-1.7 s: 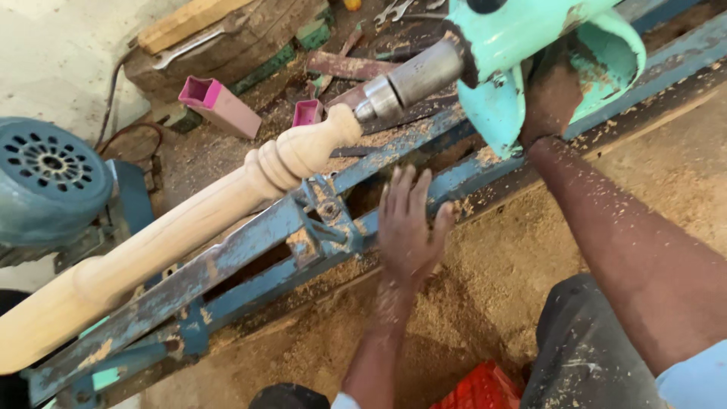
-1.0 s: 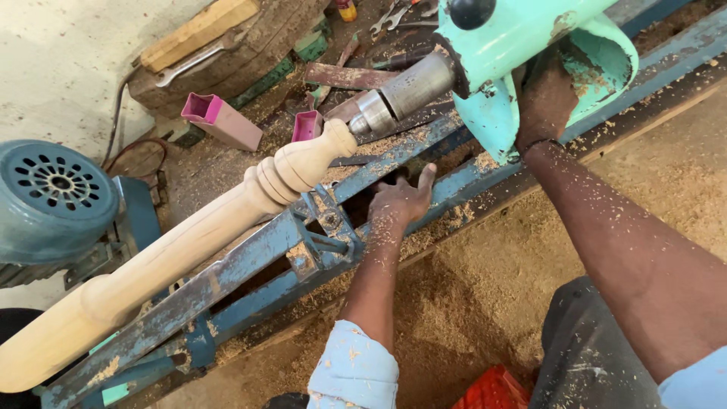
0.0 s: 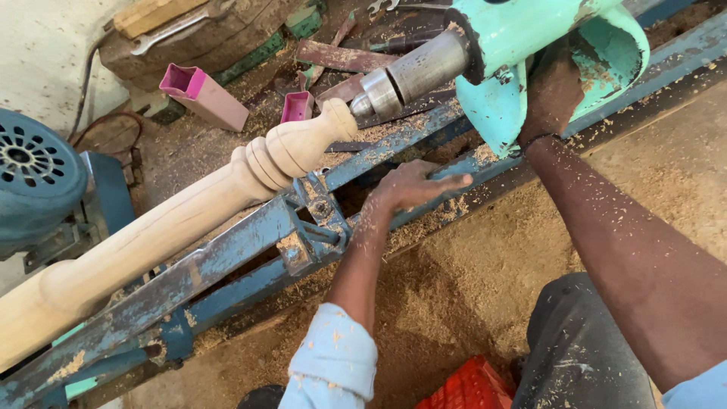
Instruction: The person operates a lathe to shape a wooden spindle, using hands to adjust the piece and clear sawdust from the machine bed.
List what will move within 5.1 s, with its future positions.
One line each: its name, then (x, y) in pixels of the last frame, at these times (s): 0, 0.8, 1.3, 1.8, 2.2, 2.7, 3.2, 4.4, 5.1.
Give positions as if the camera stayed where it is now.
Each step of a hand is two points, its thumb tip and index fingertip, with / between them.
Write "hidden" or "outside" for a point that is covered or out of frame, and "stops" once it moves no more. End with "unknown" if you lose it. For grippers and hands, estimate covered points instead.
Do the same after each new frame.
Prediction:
handful of sawdust: hidden (430, 154) (458, 224) hidden hidden hidden hidden hidden hidden
left hand: (470, 182)/(440, 182) (460, 157)/(432, 177) (474, 224)/(461, 187) (523, 151)/(503, 143) (495, 163)/(442, 177) (412, 159)/(390, 186) (403, 158)/(378, 177) (417, 150)/(401, 160) (502, 164)/(465, 145)
right hand: (533, 45)/(551, 45) (519, 43)/(548, 46) (523, 49)/(551, 42) (517, 46)/(546, 40) (527, 42)/(554, 36) (524, 43)/(557, 31) (524, 41)/(554, 36) (520, 39)/(564, 12) (544, 32)/(556, 20)

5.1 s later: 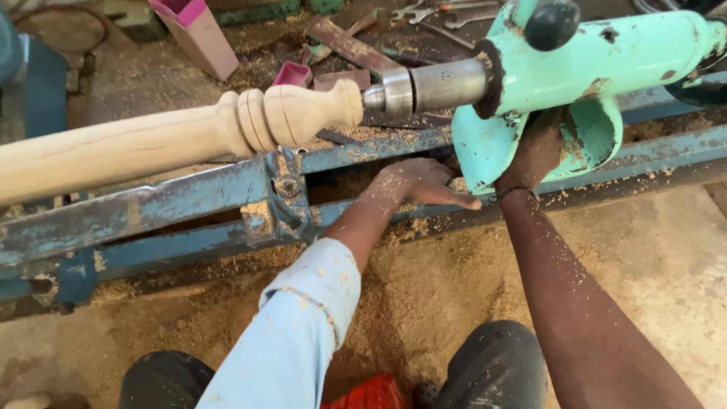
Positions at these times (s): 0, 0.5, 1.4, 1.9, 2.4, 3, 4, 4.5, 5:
left hand: (475, 209)/(443, 182) (430, 220)/(396, 202) (413, 228)/(396, 177) (408, 232)/(391, 192) (436, 220)/(408, 195) (429, 158)/(406, 178) (488, 228)/(459, 166) (440, 220)/(424, 185) (427, 171)/(383, 174)

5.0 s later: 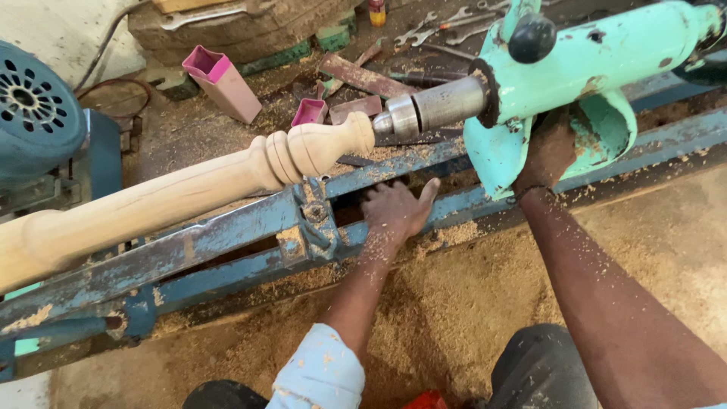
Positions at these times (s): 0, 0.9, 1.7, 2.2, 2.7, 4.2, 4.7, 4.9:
left hand: (436, 181)/(396, 188) (411, 188)/(367, 185) (406, 197)/(382, 194) (424, 183)/(408, 186) (451, 186)/(419, 199) (434, 211)/(393, 225) (422, 196)/(398, 189) (423, 204)/(401, 202)

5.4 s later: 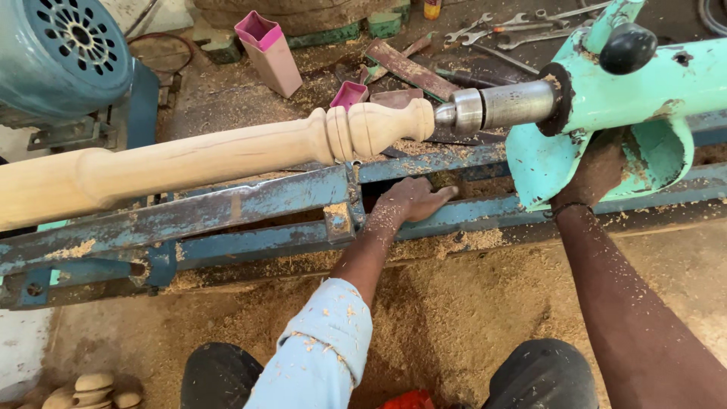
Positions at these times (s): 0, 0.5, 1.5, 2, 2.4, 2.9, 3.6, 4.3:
left hand: (457, 186)/(421, 214) (436, 177)/(425, 198) (445, 242)/(419, 219) (439, 248)/(424, 215) (444, 251)/(441, 197) (441, 242)/(441, 213) (450, 247)/(412, 226) (448, 167)/(428, 192)

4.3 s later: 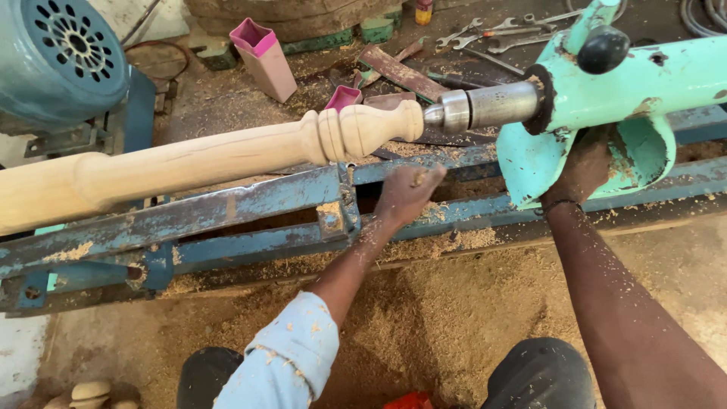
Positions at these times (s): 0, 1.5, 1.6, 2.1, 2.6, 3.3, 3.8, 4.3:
left hand: (440, 167)/(421, 192) (444, 201)/(453, 189) (455, 193)/(448, 192) (500, 212)/(478, 187) (469, 203)/(421, 221) (456, 189)/(424, 185) (453, 187)/(412, 220) (449, 192)/(415, 223)
right hand: (578, 124)/(588, 126) (589, 128)/(604, 123) (585, 128)/(607, 121) (583, 126)/(605, 122) (579, 125)/(603, 120) (592, 128)/(599, 126) stops

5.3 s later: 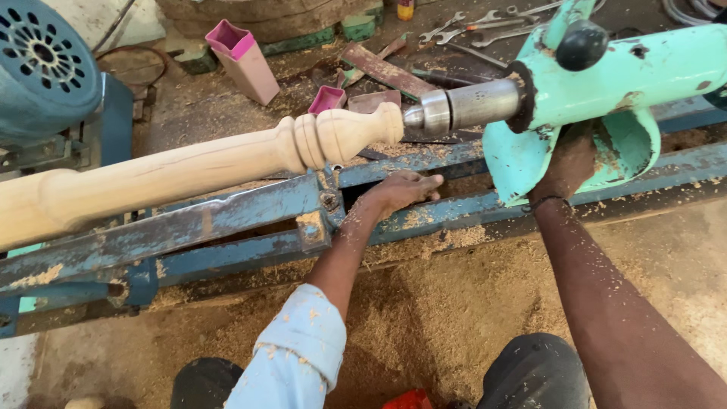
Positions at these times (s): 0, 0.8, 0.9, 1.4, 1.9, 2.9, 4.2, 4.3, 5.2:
small flat metal scraper: hidden hidden hidden hidden (447, 249) (407, 266) (396, 251) (382, 253) (415, 249)
left hand: (442, 180)/(432, 202) (439, 265)/(451, 246) (431, 279)/(429, 273) (277, 291)/(259, 195) (262, 244)/(241, 169) (264, 222)/(236, 151) (267, 217)/(227, 147) (266, 221)/(234, 148) (283, 229)/(240, 154)
right hand: (572, 121)/(576, 124) (573, 120)/(582, 123) (569, 116)/(587, 116) (548, 227)/(552, 243) (457, 252)/(452, 243) (408, 266)/(398, 259) (402, 257)/(392, 247) (388, 255)/(383, 251) (420, 257)/(430, 258)

